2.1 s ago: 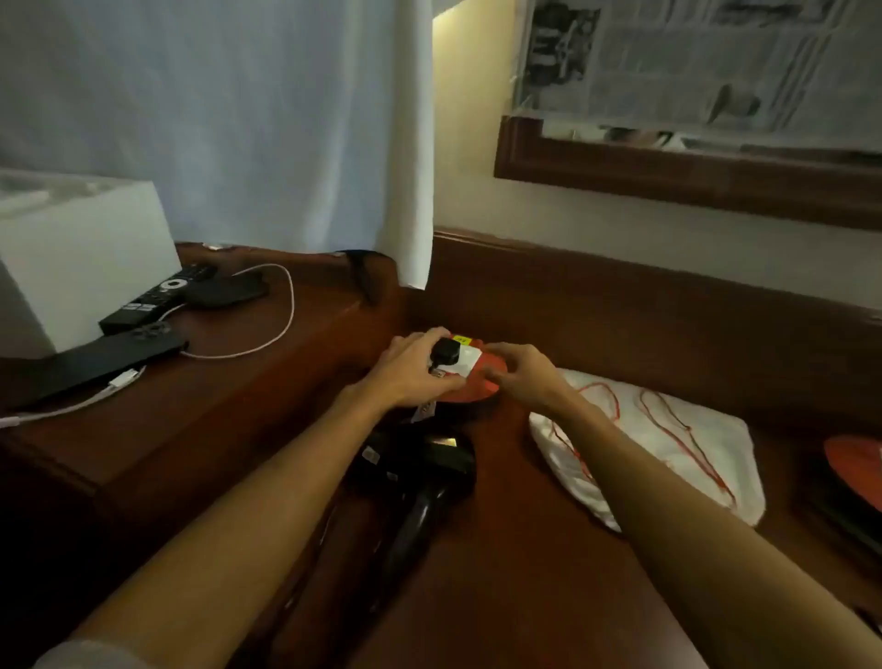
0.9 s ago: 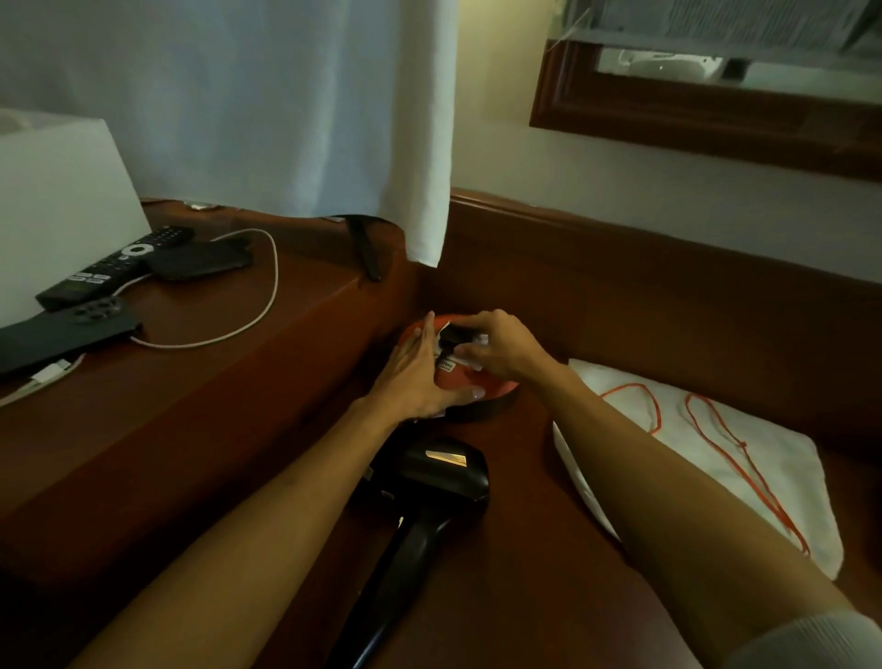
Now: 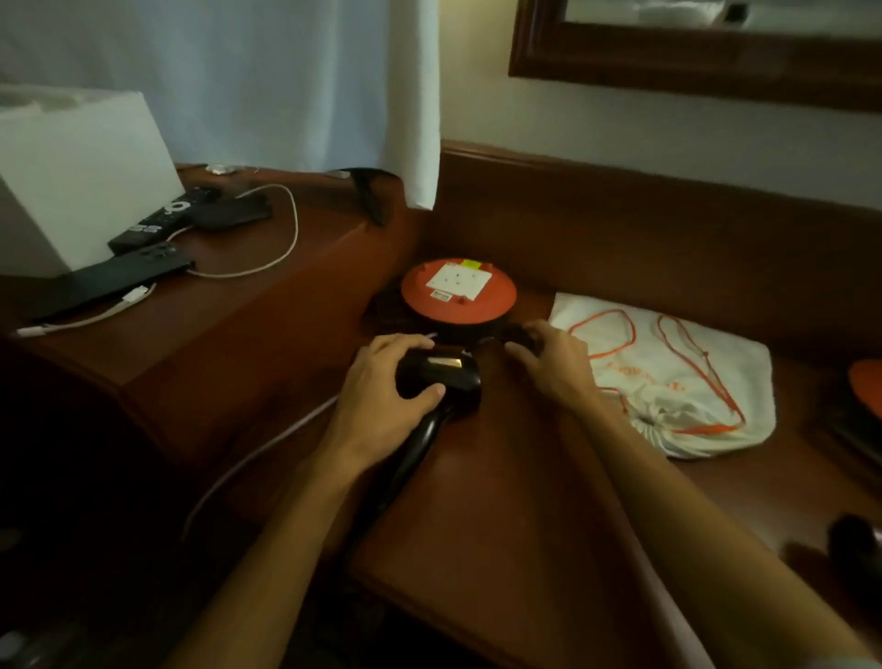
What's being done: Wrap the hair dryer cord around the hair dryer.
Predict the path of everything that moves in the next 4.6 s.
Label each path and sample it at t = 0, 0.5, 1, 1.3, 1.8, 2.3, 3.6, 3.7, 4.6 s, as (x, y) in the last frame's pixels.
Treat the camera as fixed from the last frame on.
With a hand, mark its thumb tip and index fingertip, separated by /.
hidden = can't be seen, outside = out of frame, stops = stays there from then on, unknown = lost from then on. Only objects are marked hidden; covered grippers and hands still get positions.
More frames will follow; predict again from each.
black hair dryer: (430, 393) (434, 389) (647, 346) (727, 367) (651, 363) (625, 324) (569, 451) (565, 455) (546, 419)
left hand: (441, 390)/(433, 347) (445, 442)/(419, 403) (625, 392)/(655, 392) (731, 435)/(734, 398) (712, 407)/(695, 390) (702, 612)/(667, 627) (634, 485)/(637, 452) (633, 479)/(637, 446) (578, 392)/(578, 386)
right hand: (505, 344)/(522, 333) (526, 489)/(528, 465) (648, 493)/(589, 490) (699, 506)/(675, 471) (699, 462)/(683, 433) (679, 394)/(680, 370) (675, 510)/(648, 474) (673, 522)/(640, 476) (537, 526)/(549, 522)

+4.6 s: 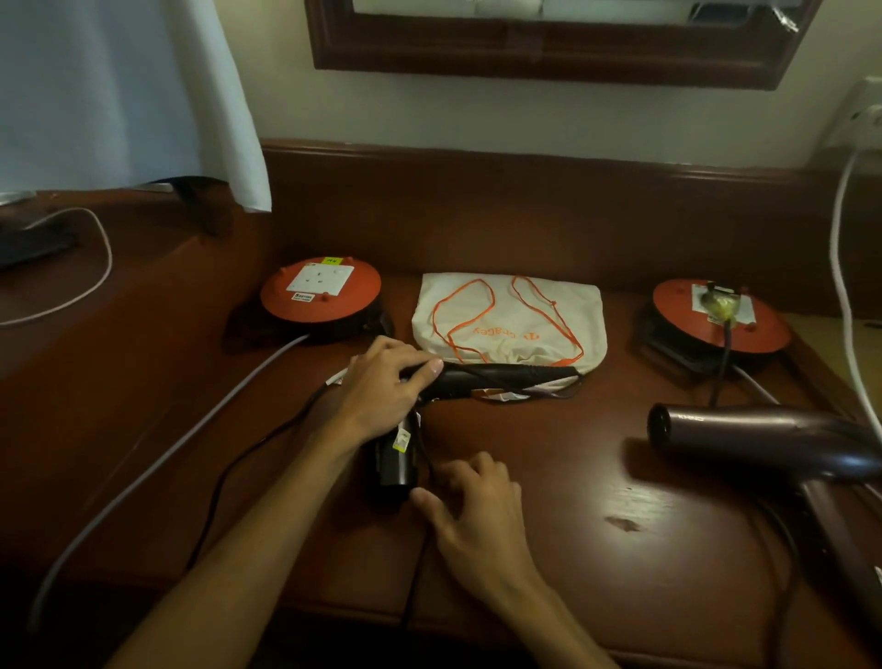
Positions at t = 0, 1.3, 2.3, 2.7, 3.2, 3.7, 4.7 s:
black hair dryer: (425, 393) (434, 447) (442, 450) (435, 461) (406, 439) (405, 456) (424, 448)
left hand: (437, 360)/(440, 355) (462, 425)/(457, 414) (474, 415)/(469, 405) (472, 423)/(476, 413) (411, 402)/(423, 384) (433, 424)/(443, 409) (440, 414)/(454, 395)
right hand: (417, 491)/(432, 484) (546, 380)/(518, 384) (483, 409)/(476, 438) (517, 512)/(487, 491) (470, 502)/(436, 486) (459, 413)/(499, 411) (519, 390)/(527, 411)

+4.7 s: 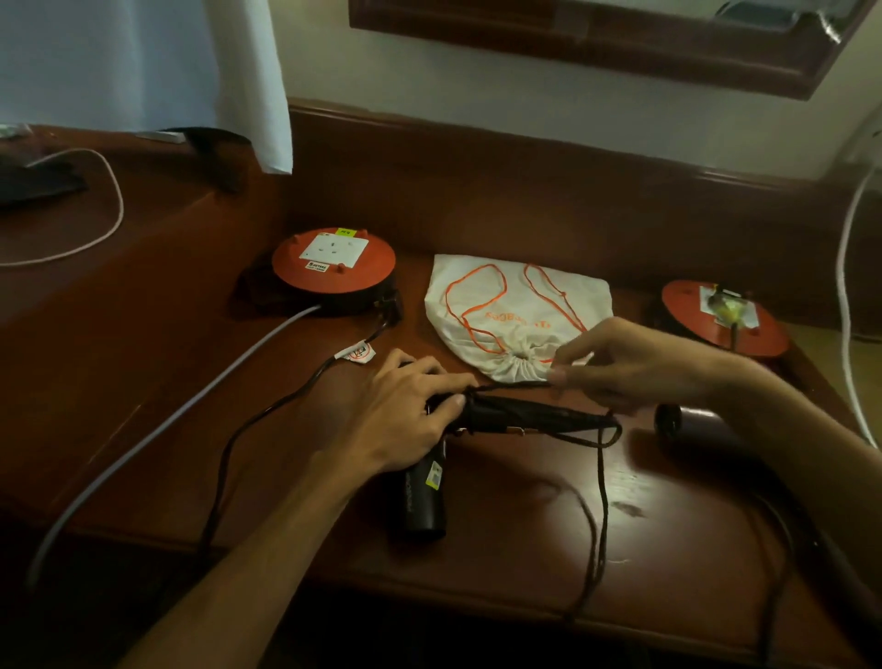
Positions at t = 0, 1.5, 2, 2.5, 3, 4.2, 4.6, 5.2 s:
black hair dryer: (444, 425) (426, 443) (428, 440) (420, 445) (411, 442) (421, 438) (415, 403) (414, 433)
left hand: (463, 392)/(474, 374) (453, 409)/(476, 388) (450, 401)/(475, 386) (463, 415)/(464, 394) (454, 434)/(457, 393) (473, 419)/(474, 382) (476, 371)/(481, 336) (451, 408)/(458, 383)
right hand: (552, 371)/(556, 394) (487, 407)/(488, 426) (522, 431)/(532, 458) (499, 486)/(450, 439) (489, 445)/(485, 428) (536, 387)/(522, 387) (607, 341)/(618, 353) (485, 521)/(463, 502)

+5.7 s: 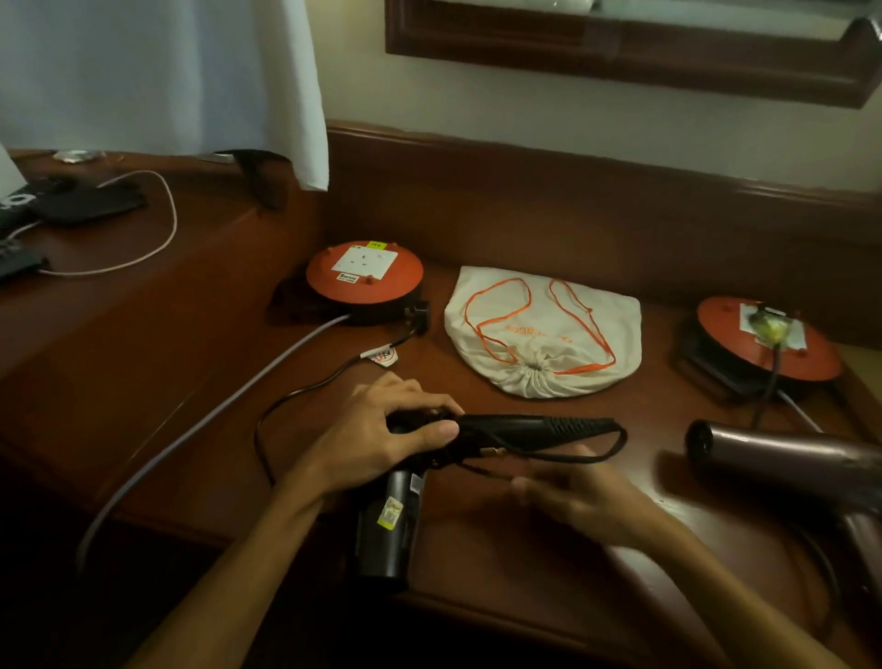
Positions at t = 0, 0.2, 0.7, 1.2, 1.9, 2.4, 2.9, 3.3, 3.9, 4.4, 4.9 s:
black hair dryer: (419, 452) (430, 466) (436, 472) (415, 478) (416, 464) (416, 469) (429, 481) (444, 482) (413, 442) (400, 459) (409, 455)
black plug with cord: (418, 319) (418, 319) (418, 319) (431, 312) (441, 295) (437, 286) (444, 283) (446, 284) (485, 284) (477, 280) (478, 276)
left hand: (460, 426)/(465, 412) (480, 453)/(480, 421) (499, 479)/(493, 431) (473, 480)/(472, 411) (465, 443)/(467, 412) (454, 447)/(460, 417) (496, 479)/(467, 433) (511, 464)/(504, 418) (459, 399)/(450, 381) (447, 441)/(449, 409) (463, 424)/(459, 406)
right hand: (518, 484)/(517, 493) (500, 444)/(507, 452) (498, 427)/(495, 436) (534, 377)/(583, 389) (500, 523)/(465, 494) (509, 474)/(504, 477) (474, 430)/(489, 434) (534, 414)/(554, 430) (503, 515)/(489, 523) (465, 413)/(503, 417) (440, 392)/(473, 394)

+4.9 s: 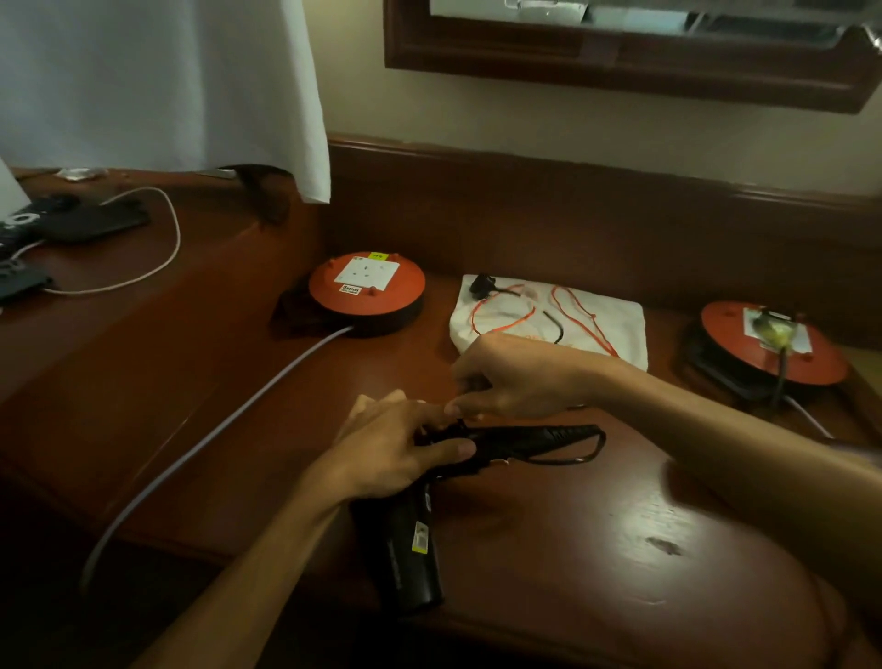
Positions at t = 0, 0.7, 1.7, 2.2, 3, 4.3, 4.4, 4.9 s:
black hair dryer: (418, 469) (417, 467) (416, 480) (396, 457) (391, 499) (404, 482) stops
black plug with cord: (482, 287) (579, 332) (630, 354) (676, 451) (666, 430) (666, 490) (677, 514) (673, 522)
left hand: (472, 437)/(467, 419) (465, 418)/(461, 400) (479, 460)/(476, 408) (449, 413)/(451, 387) (461, 486)/(461, 448) (466, 433)/(469, 419) (472, 437)/(471, 422) (484, 444)/(489, 436)
right hand: (448, 404)/(481, 406) (507, 480)/(450, 439) (471, 414)/(482, 434) (498, 446)/(466, 439) (479, 464)/(489, 457) (511, 480)/(472, 477) (512, 486)/(470, 471) (502, 510)/(468, 455)

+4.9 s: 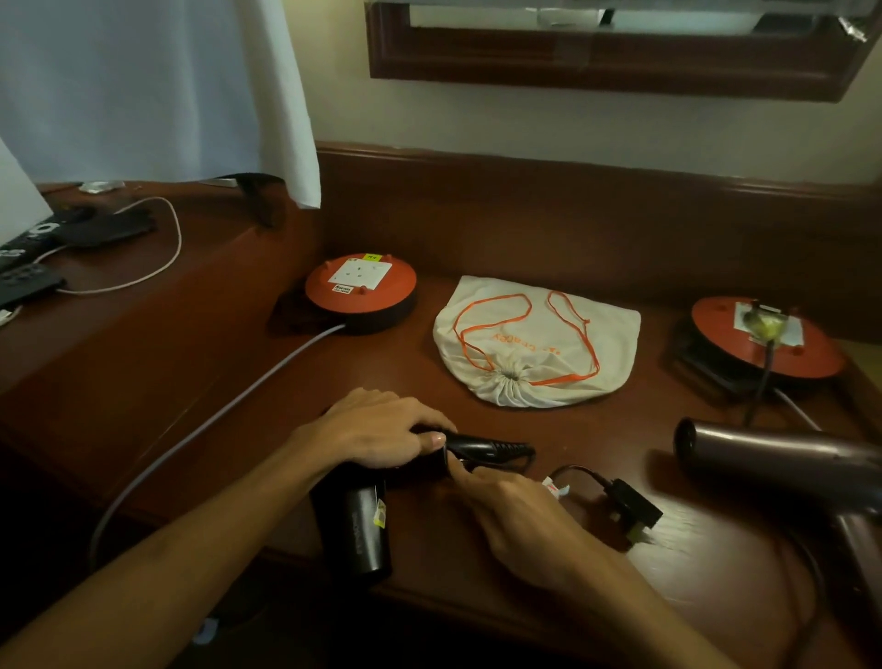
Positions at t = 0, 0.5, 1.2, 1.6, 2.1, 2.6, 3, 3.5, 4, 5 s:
black hair dryer: (375, 466) (347, 447) (359, 471) (357, 467) (349, 453) (360, 454) (368, 456) (369, 456) (387, 468) (395, 393)
black plug with cord: (633, 508) (592, 483) hidden hidden (483, 458) (483, 425) (494, 411) (491, 393) (509, 425) (401, 512)
left hand: (454, 432)/(463, 426) (424, 429)/(421, 400) (448, 451)/(448, 397) (440, 436)/(433, 405) (419, 419)/(407, 390) (425, 419)/(418, 390) (435, 422)/(422, 386) (440, 415)/(427, 386) (467, 432)/(446, 407) (360, 367)/(356, 355)
right hand: (469, 495)/(439, 443) (458, 448)/(455, 445) (440, 424)/(440, 436) (446, 452)/(439, 459) (473, 451)/(493, 445) (488, 419)/(479, 410) (501, 407)/(496, 406) (503, 407)/(487, 389) (528, 427)/(524, 414) (389, 447)/(423, 431)

